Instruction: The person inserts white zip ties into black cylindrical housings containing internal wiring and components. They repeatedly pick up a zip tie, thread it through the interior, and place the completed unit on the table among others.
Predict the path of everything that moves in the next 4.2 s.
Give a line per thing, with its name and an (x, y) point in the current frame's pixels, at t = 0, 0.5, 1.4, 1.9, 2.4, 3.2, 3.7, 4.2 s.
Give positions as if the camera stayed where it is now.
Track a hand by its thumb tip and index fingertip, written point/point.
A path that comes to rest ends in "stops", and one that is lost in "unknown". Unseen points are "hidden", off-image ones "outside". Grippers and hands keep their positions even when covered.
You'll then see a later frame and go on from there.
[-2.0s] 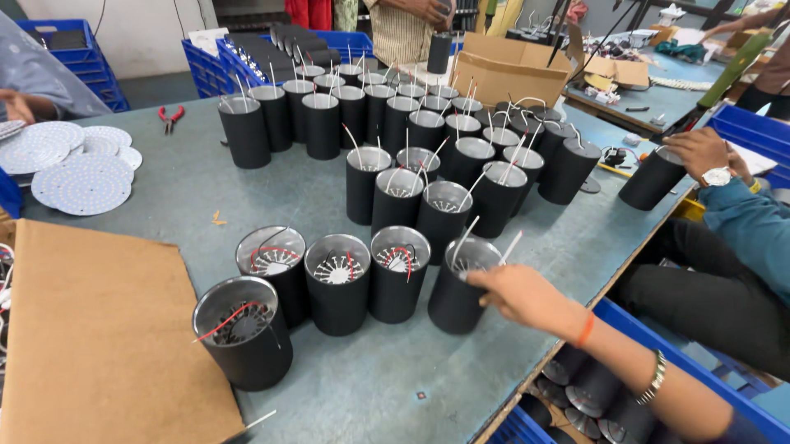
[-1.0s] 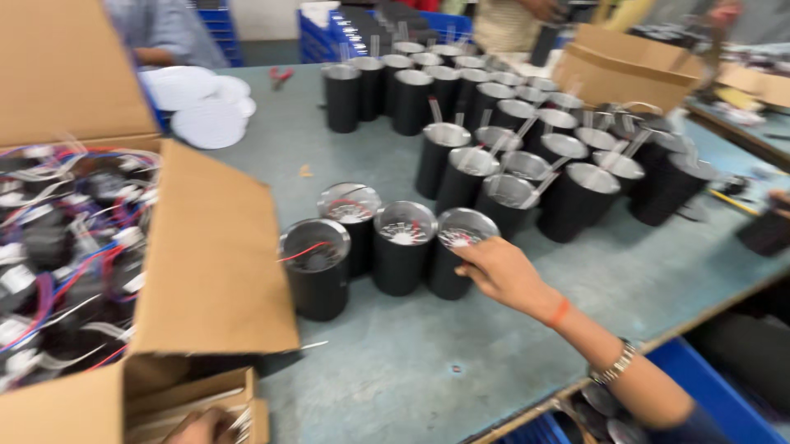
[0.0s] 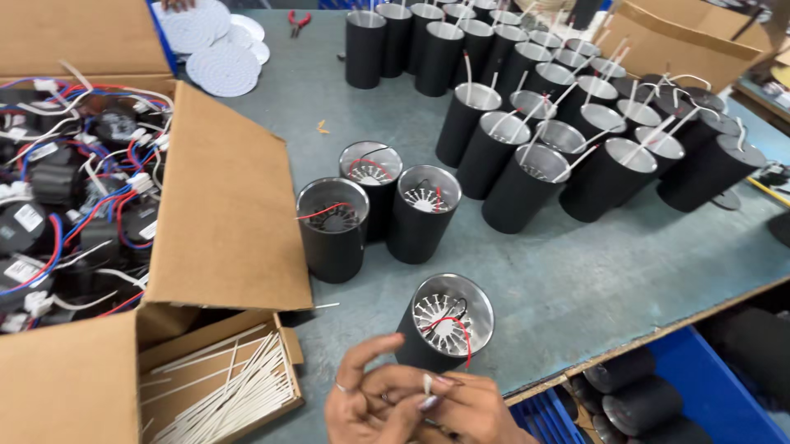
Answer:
black cylindrical housing: (443, 324) (465, 322) (465, 324) (462, 322) (461, 323) (453, 328) (451, 328) (440, 331)
white zip tie: (427, 385) (640, 340) (615, 358) (588, 337) (577, 341) (554, 331) (508, 313) (446, 335)
left hand: (420, 396)/(393, 336) (462, 352)/(493, 329) (461, 340)/(479, 323) (466, 333)/(472, 321) (463, 332)/(466, 322) (440, 321)/(443, 309) (431, 328)/(440, 307) (391, 318)/(399, 299)
right hand: (412, 423)/(424, 404) (550, 346)/(544, 327) (529, 345)/(525, 332) (517, 340)/(516, 327) (516, 338)/(513, 328) (468, 317)/(467, 304) (457, 321)/(455, 314) (442, 331)/(436, 326)

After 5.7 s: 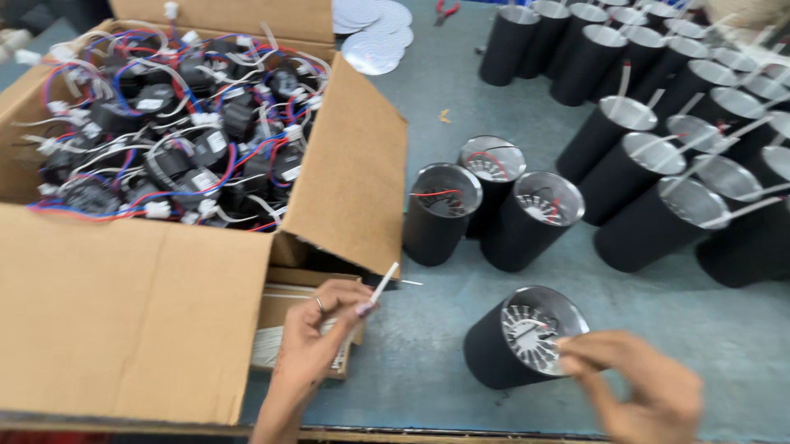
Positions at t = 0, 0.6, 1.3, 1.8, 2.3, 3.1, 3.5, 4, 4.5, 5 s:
black cylindrical housing: (525, 337) (525, 337) (536, 339) (542, 334) (550, 343) (548, 335) (548, 336) (540, 339) stops
white zip tie: (381, 286) (675, 378) (677, 377) (672, 363) (685, 377) (737, 355) (699, 335) (681, 359) (661, 331) (635, 341)
left hand: (364, 312)/(370, 309) (487, 327)/(499, 313) (537, 335)/(533, 330) (570, 363)/(548, 365) (585, 344)/(582, 325) (591, 345)/(606, 332) (594, 349)/(606, 337) (552, 345)/(566, 321) (555, 346)/(562, 341) (547, 343)/(556, 338)
right hand: (555, 357)/(562, 339) (620, 373)/(602, 363) (635, 365)/(621, 352) (633, 356)/(619, 343) (620, 350)/(619, 338) (654, 341)/(667, 319) (632, 344)/(638, 322) (609, 348)/(610, 334) (596, 341)/(597, 333) (584, 343)/(584, 330)

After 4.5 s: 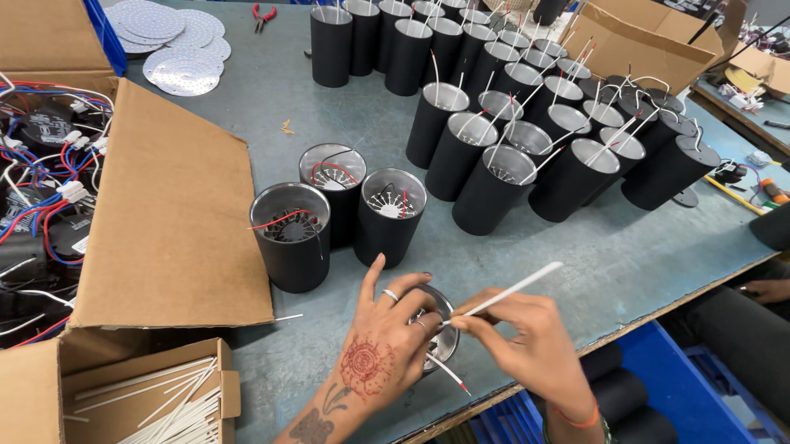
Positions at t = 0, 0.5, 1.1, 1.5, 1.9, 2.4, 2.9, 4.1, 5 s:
black cylindrical housing: (412, 335) (414, 335) (415, 338) (413, 337) (413, 336) (412, 338) (411, 339) (411, 338) (425, 350)
white zip tie: (504, 294) (486, 311) (483, 314) (477, 317) (456, 302) (463, 308) (424, 294) (431, 298) (517, 287)
left hand: (430, 336)/(434, 329) (425, 333)/(432, 326) (425, 339)/(428, 323) (421, 338)/(429, 331) (417, 332)/(424, 327) (414, 338)/(428, 323) (416, 335)/(423, 323) (413, 326)/(420, 315) (437, 318)/(449, 281)
right hand: (458, 321)/(457, 313) (448, 328)/(445, 315) (447, 326)/(446, 315) (443, 337)/(443, 326) (431, 329)/(438, 322) (444, 327)/(449, 320) (431, 329)/(430, 318) (431, 322)/(438, 304) (479, 338)/(466, 316)

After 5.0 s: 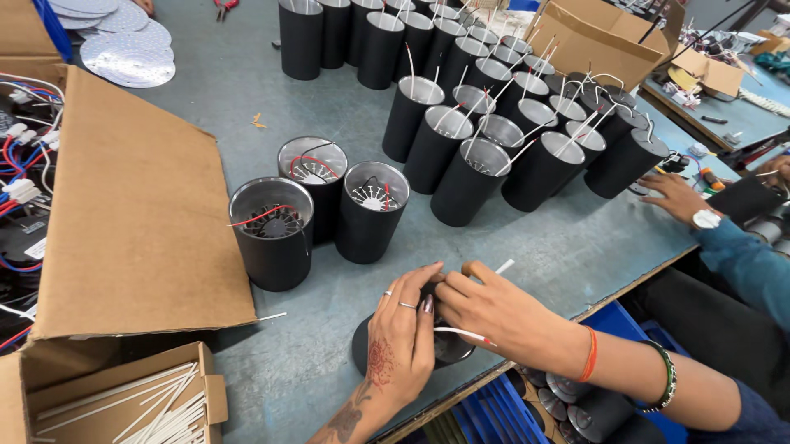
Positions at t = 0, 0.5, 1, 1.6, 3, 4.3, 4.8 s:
black cylindrical housing: (413, 335) (410, 338) (411, 343) (406, 331) (472, 173) (481, 170) (481, 170)
black cylindrical housing: (370, 212) (370, 212) (370, 212) (370, 212) (370, 212) (394, 306) (390, 318)
white zip tie: (500, 270) (509, 282) (515, 292) (461, 294) hidden hidden hidden
left hand: (424, 304)/(435, 266) (420, 311)/(433, 274) (432, 317)/(445, 278) (410, 312)/(421, 273) (401, 355)/(394, 334) (163, 395)/(160, 390) (244, 374)/(226, 338)
right hand: (463, 321)/(451, 302) (467, 327)/(456, 315) (476, 336)/(452, 318) (457, 386)/(440, 355) (473, 183)/(481, 144) (430, 333)/(422, 318) (408, 378)/(401, 349)

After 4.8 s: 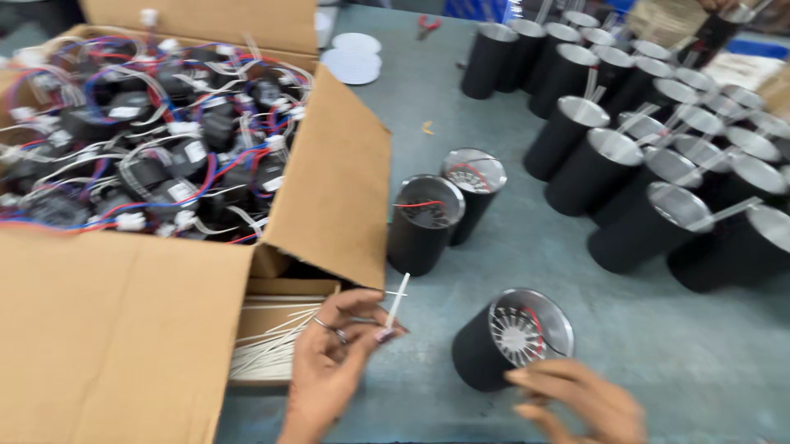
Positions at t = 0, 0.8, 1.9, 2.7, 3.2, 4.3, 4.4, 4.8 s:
black cylindrical housing: (511, 340) (528, 344) (528, 338) stops
white zip tie: (397, 302) (720, 384) (670, 382) (646, 347) (668, 380) (664, 375) (660, 368) (663, 366)
left hand: (379, 335)/(374, 300) (531, 358)/(563, 344) (540, 349)/(550, 337) (543, 354)/(553, 345) (545, 349)/(554, 340) (544, 352)/(551, 343) stops
right hand: (515, 404)/(517, 373) (603, 387)/(607, 363) (586, 357)/(592, 349) (580, 355)/(576, 354) (583, 359)/(586, 348) (586, 354)/(583, 350) (586, 354)/(583, 349) (571, 355)/(573, 361)

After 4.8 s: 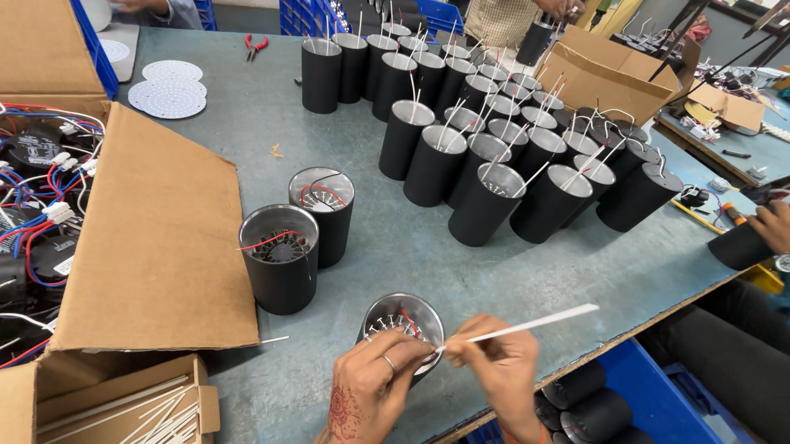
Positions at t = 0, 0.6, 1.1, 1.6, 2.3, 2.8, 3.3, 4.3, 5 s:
white zip tie: (518, 327) (516, 342) (500, 330) (485, 333) (429, 309) (372, 317) (413, 311) (383, 308) (383, 308)
white zip tie: hidden hidden hidden hidden hidden hidden hidden (212, 355) (575, 335)
left hand: (419, 357)/(423, 346) (398, 348)/(408, 332) (409, 339)/(410, 329) (392, 337)/(395, 318) (386, 338)/(390, 322) (322, 347)/(329, 330) (207, 404)/(204, 380) (206, 388)/(214, 374) (426, 365)/(431, 347)
right hand: (449, 344)/(453, 348) (445, 345)/(440, 338) (431, 327)/(432, 321) (431, 330)/(424, 319) (400, 327)/(399, 319) (383, 336)/(388, 334) (405, 321)/(400, 311) (431, 321)/(436, 293) (526, 348)/(513, 346)

